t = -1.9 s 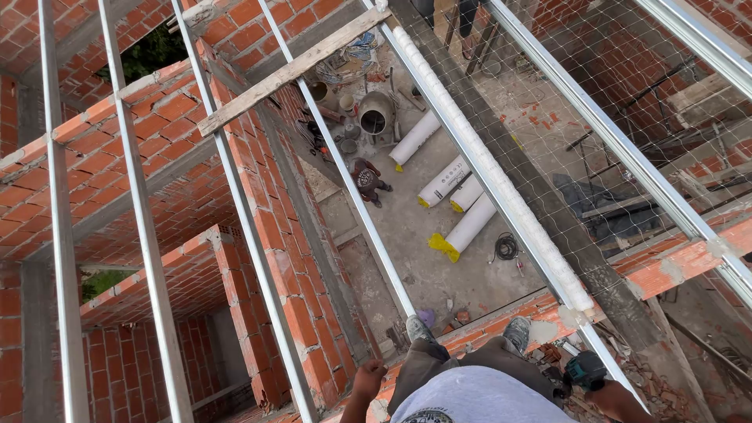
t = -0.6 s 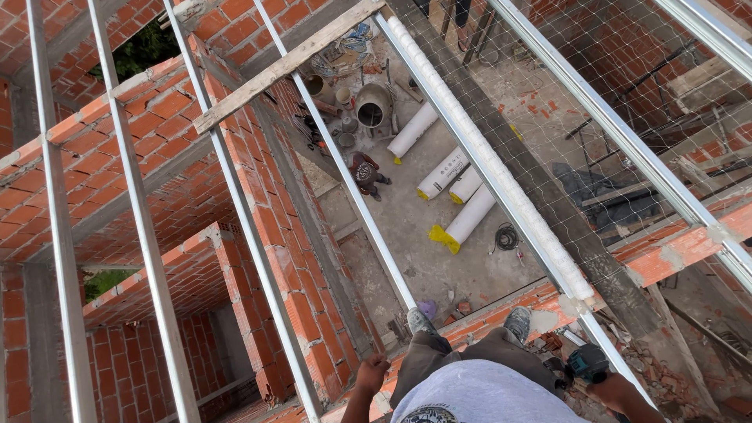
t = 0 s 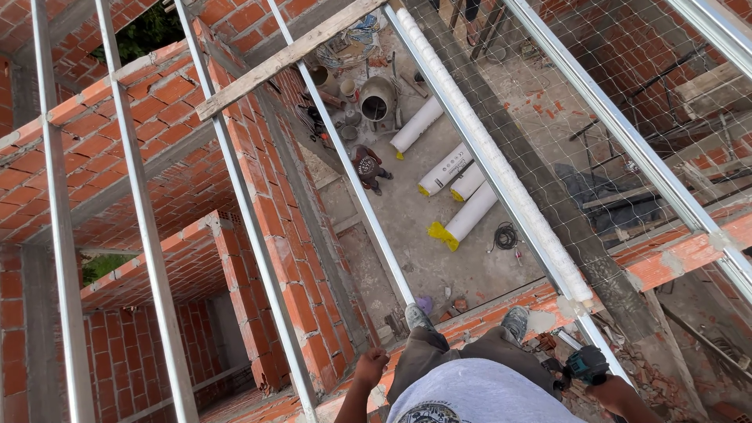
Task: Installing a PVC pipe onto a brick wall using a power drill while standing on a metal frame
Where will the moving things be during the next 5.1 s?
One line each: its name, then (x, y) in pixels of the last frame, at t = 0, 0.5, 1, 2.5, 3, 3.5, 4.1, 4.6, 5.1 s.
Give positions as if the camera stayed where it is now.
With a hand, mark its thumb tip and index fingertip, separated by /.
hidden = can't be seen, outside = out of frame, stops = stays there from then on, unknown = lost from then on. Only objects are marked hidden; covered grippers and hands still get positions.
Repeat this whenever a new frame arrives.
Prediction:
teal cordless drill: (586, 364) (588, 366) (587, 367) hidden hidden hidden (484, 319) (490, 325) (430, 315)
left hand: (389, 353)/(388, 358) (390, 351)/(389, 352) (391, 348)/(388, 349) (406, 339)/(406, 339) unknown

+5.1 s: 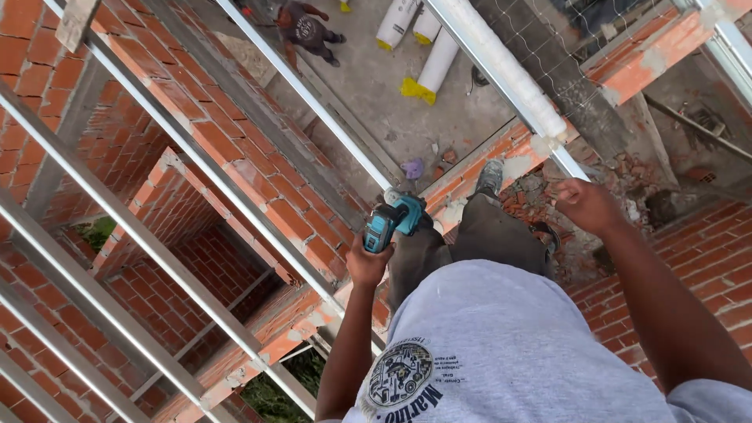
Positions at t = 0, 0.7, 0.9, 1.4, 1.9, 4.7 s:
teal cordless drill: (385, 224) (489, 252) (489, 252) (505, 225) (497, 240) hidden
left hand: (394, 247)/(371, 234) (478, 263)/(480, 230) (476, 261)/(481, 227) (442, 244)/(437, 206) (442, 256)/(439, 229) (370, 273)/(364, 265)
right hand: (554, 203)/(559, 188) (488, 258)/(472, 230) (486, 262)/(475, 227) (507, 254)/(503, 232) (501, 261)/(486, 228) (221, 159)/(225, 160)

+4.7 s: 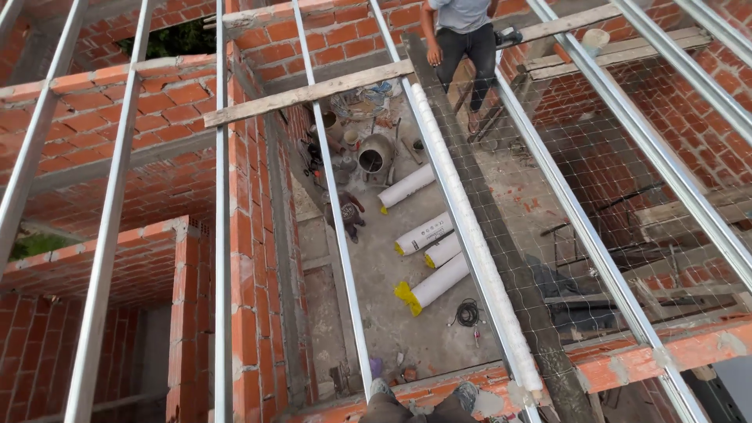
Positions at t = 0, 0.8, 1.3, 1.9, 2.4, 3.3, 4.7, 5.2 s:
teal cordless drill: hidden outside outside (373, 416) (347, 377) (287, 366) (484, 411) (487, 408)
white roll of plastic netting: (475, 233) (475, 233) (475, 233) (475, 233) (475, 233) (475, 233) (539, 379) (581, 379)
left hand: outside/(319, 417) outside outside outside/(387, 396) (330, 391)/(358, 378) (274, 375)/(297, 372) (475, 406)/(490, 416) (479, 405)/(496, 421)
right hand: (288, 241)/(286, 243) outside outside outside/(376, 405) outside outside (538, 389)/(550, 376) (578, 391)/(592, 384)

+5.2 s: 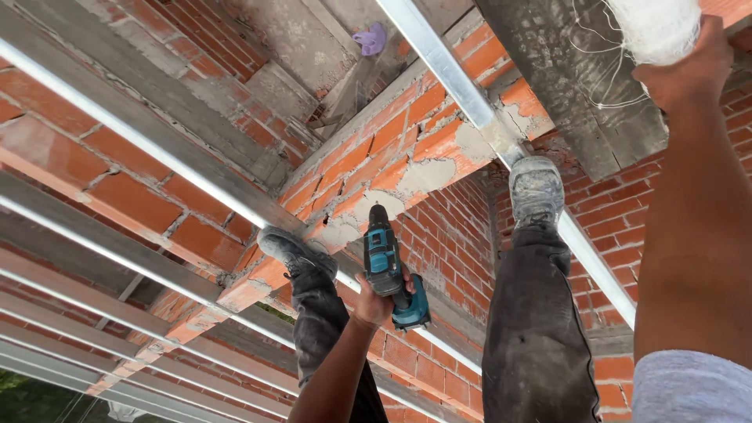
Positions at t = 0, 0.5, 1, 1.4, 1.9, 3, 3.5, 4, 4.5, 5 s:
teal cordless drill: (384, 261) (433, 206) (492, 118) (449, 141) (415, 194) (439, 172) (411, 175) (422, 168) (406, 166) (373, 183)
white roll of plastic netting: (656, 28) outside (622, 30) (666, 65) (627, 47) (528, 143) (463, 107) (455, 159) (441, 169) (427, 172)
long dark wooden plank: (576, 76) (576, 76) (576, 76) (576, 76) (576, 76) (450, 155) (395, 148) (416, 177) (401, 190) (365, 207)
left hand: (360, 277)/(408, 273) (467, 239)/(454, 234) (543, 149)/(526, 100) (489, 161)/(470, 128) (454, 211)/(436, 179) (469, 197)/(462, 175) (435, 199)/(430, 178) (445, 191)/(426, 166) (430, 188)/(426, 187) (395, 202)/(393, 202)
right hand: (635, 67)/(688, 31) (618, 110)/(638, 95) (622, 154)/(668, 108) (645, 96)/(656, 66) (658, 102)/(659, 65) (614, 232)/(618, 193) (543, 223)/(559, 205) (533, 221)/(550, 194) (536, 218)/(565, 180) (521, 208)/(539, 172)

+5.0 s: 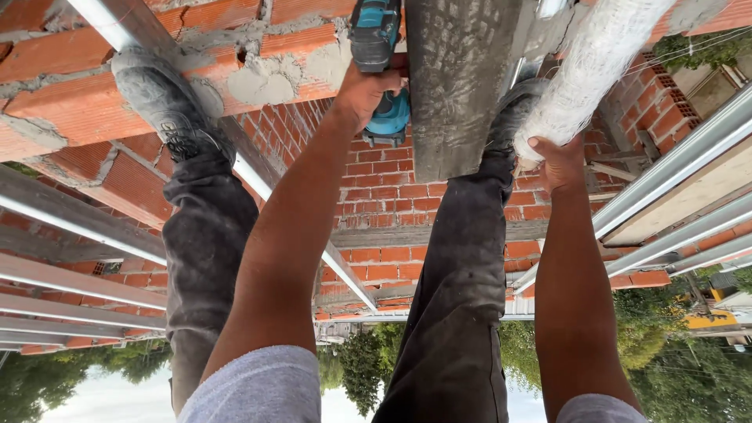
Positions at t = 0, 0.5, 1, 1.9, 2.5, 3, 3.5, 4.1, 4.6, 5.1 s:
teal cordless drill: (376, 35) (217, 32) (191, 102) (273, 108) outside outside (214, 218) (190, 206) (166, 208) (106, 218)
white roll of plastic netting: (591, 71) (556, 32) outside outside outside outside outside outside outside outside
long dark wooden plank: (458, 82) (302, 74) (261, 19) outside stops
left hand: (399, 80)/(395, 79) (250, 81)/(248, 77) (250, 145)/(248, 112) (305, 137)/(318, 127) outside outside (275, 250)/(267, 188) (254, 239)/(251, 187) (232, 250)/(236, 187) (186, 262)/(187, 194)
right hand: (529, 139)/(554, 106) (501, 89)/(531, 68) (489, 66)/(557, 52) outside outside outside outside outside outside (293, 18)/outside

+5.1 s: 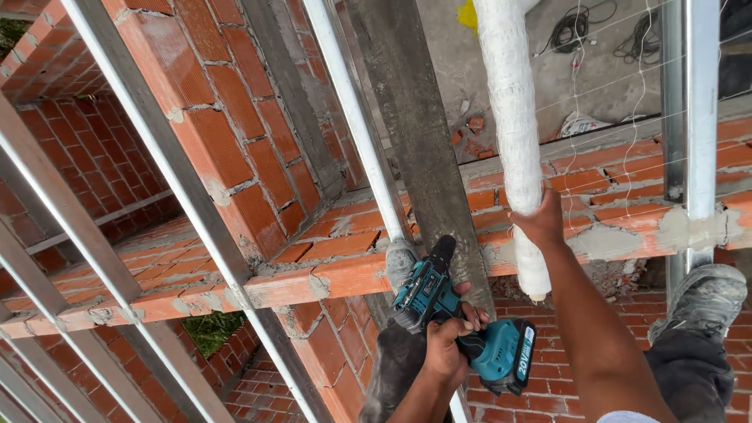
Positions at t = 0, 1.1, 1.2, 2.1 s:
teal cordless drill: (430, 291) (370, 291) (366, 293) (323, 334)
white roll of plastic netting: (513, 123) (450, 158) (442, 157) (392, 203)
left hand: (470, 322)/(470, 285) (408, 315)/(406, 283) (403, 315)/(402, 283) (363, 330)/(358, 329)
right hand: (509, 212)/(542, 185) (442, 201)/(468, 185) (428, 207)/(459, 183) (399, 231)/(393, 196)

